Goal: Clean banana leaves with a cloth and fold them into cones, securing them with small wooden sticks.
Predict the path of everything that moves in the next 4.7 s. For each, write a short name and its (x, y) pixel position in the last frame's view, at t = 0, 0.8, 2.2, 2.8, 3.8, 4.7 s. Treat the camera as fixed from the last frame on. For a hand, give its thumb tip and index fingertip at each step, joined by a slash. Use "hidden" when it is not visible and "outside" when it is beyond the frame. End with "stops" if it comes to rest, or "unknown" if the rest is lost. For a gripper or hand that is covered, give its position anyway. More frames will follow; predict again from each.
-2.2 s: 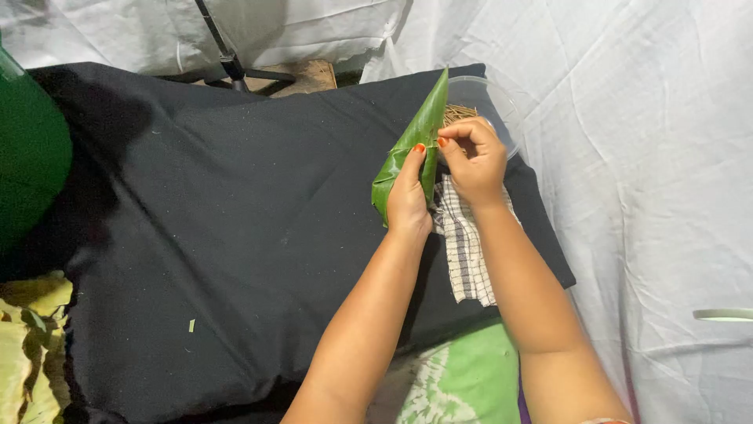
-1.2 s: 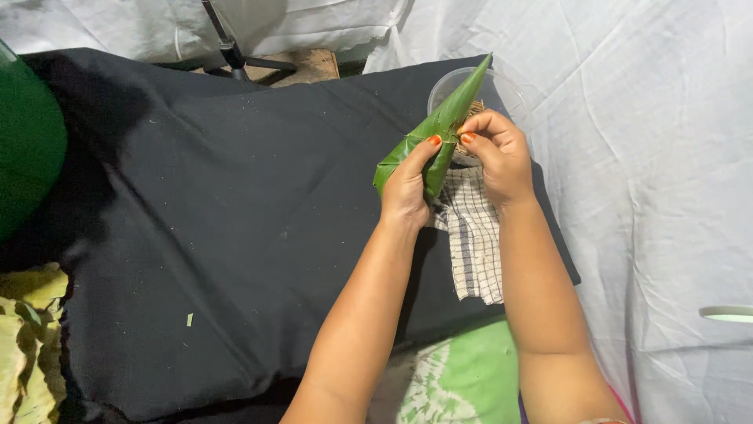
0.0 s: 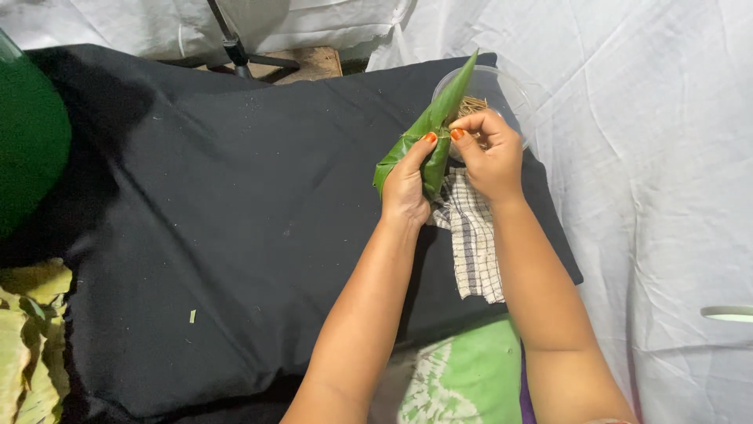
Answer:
banana leaf cone: (428, 130) (434, 131) (460, 143) (474, 91) (464, 120) (506, 105)
left hand: (430, 138)/(431, 138) (437, 140)/(436, 138) (424, 130)/(444, 130) (412, 139)/(403, 135) (473, 149)/(458, 127) (438, 150)/(457, 165)
right hand: (452, 133)/(454, 131) (452, 131)/(456, 133) (526, 103)/(527, 87) (559, 103)/(573, 105) (486, 145)/(494, 90) (548, 109)/(511, 57)

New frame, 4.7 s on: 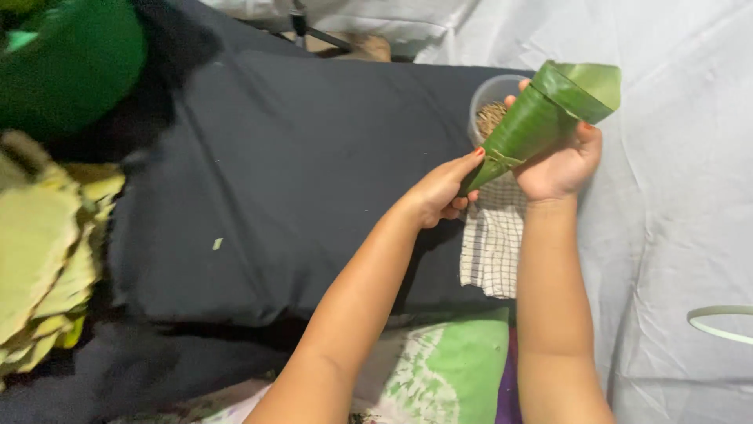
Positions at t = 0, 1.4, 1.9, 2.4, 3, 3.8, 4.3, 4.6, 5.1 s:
banana leaf cone: (544, 115) outside outside outside outside outside stops
left hand: (478, 150)/(493, 167) outside outside/(2, 40) outside outside outside outside outside outside
right hand: (582, 123)/(553, 75) outside outside outside (29, 39)/outside (13, 104)/outside (94, 231)/(62, 209) (97, 252)/(90, 232) (122, 246)/(114, 232)

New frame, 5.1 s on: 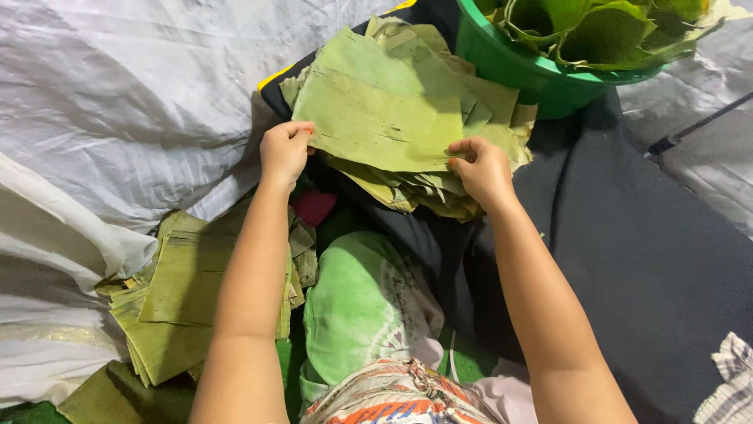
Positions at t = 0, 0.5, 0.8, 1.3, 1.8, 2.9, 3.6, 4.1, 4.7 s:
rectangular banana leaf piece: (379, 118) (447, 169) (538, 216) (628, 288) (637, 300) (628, 296) stops
white checkered cloth: (730, 384) (730, 384) (730, 384) (730, 384) (730, 384) (711, 366) (737, 349) outside (729, 328)
left hand: (306, 135)/(310, 125) (371, 171)/(374, 157) (458, 213)/(465, 197) (547, 262)/(557, 248) (554, 263)/(565, 253) (562, 277)/(568, 263) stops
right hand: (448, 165)/(450, 154) (523, 224)/(523, 204) (598, 288)/(606, 270) (676, 375)/(693, 362) (691, 388)/(703, 382) (630, 334)/(644, 316) (661, 306)/(669, 287) outside (639, 285)/(651, 270)

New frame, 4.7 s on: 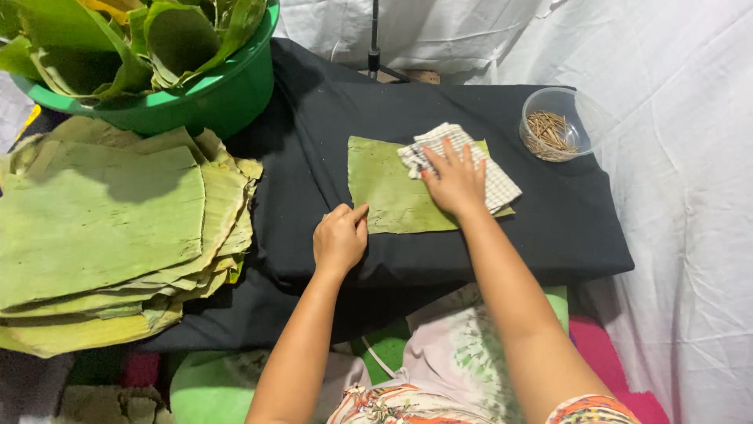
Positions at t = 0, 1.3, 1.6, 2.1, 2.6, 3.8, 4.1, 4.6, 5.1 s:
white checkered cloth: (459, 171) (422, 204) (456, 195) (492, 188) (417, 192) (442, 185) (428, 206) (428, 206) (406, 195)
left hand: (361, 221)/(365, 208) (359, 223)/(365, 212) (360, 223)/(365, 212) (359, 224)/(364, 213) (358, 225)/(364, 213) (358, 225)/(364, 214) (358, 224)/(364, 214) (407, 214)/(412, 200) (456, 220)/(441, 192)
right hand: (423, 172)/(423, 153) (400, 211)/(398, 184) (422, 197)/(431, 173) (481, 187)/(484, 176) (397, 191)/(406, 168) (441, 174)/(458, 147) (499, 196)/(509, 176) (500, 209)/(497, 194) (502, 212)/(496, 198)

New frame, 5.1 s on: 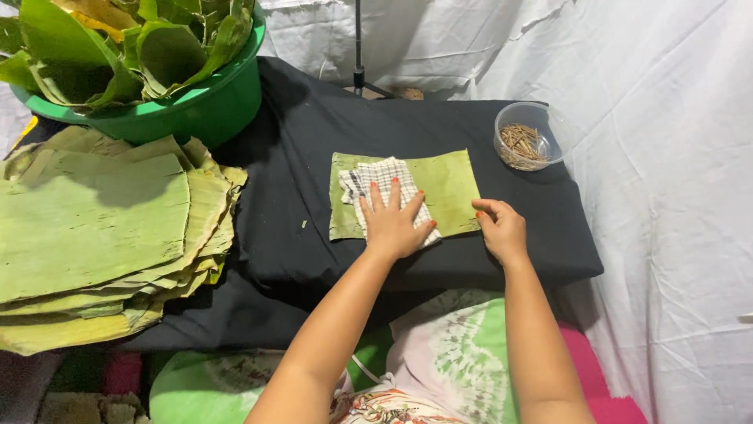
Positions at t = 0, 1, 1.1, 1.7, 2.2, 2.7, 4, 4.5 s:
white checkered cloth: (386, 200) (409, 196) (408, 193) (367, 180) (328, 175) (386, 205) (375, 155) (381, 180)
left hand: (433, 224)/(420, 198) (444, 211)/(435, 181) (441, 215)/(430, 186) (401, 193)/(385, 170) (334, 168)/(331, 169) (424, 228)/(418, 201) (398, 181)/(398, 158) (412, 203)/(405, 179)

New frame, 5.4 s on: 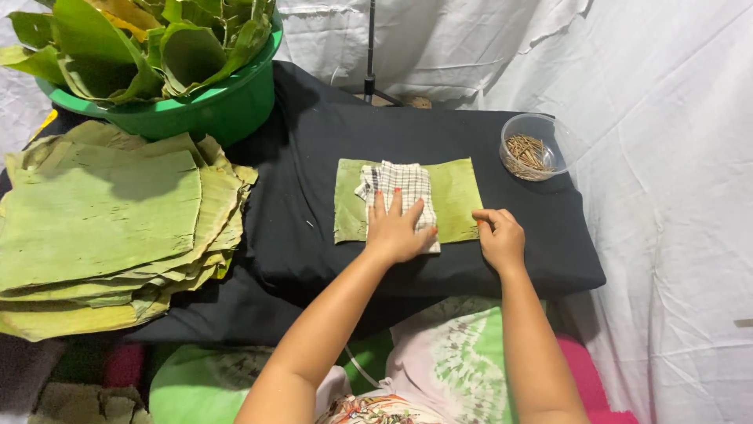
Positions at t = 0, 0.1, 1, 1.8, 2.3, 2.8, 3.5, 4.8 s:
white checkered cloth: (398, 204) (399, 202) (287, 154) (288, 197) stops
left hand: (435, 231)/(420, 205) (434, 235)/(420, 204) (292, 176)/(288, 155) (344, 246)/(346, 222) (341, 232)/(344, 225) (340, 216)/(344, 210) (327, 172)/(336, 166) (343, 159)/(343, 157)
right hand: (483, 226)/(473, 215) (481, 225)/(472, 216) (484, 224)/(479, 216) (493, 222)/(488, 209) (487, 237)/(480, 222) (501, 225)/(492, 222) (523, 190)/(520, 181) (477, 201)/(473, 189)

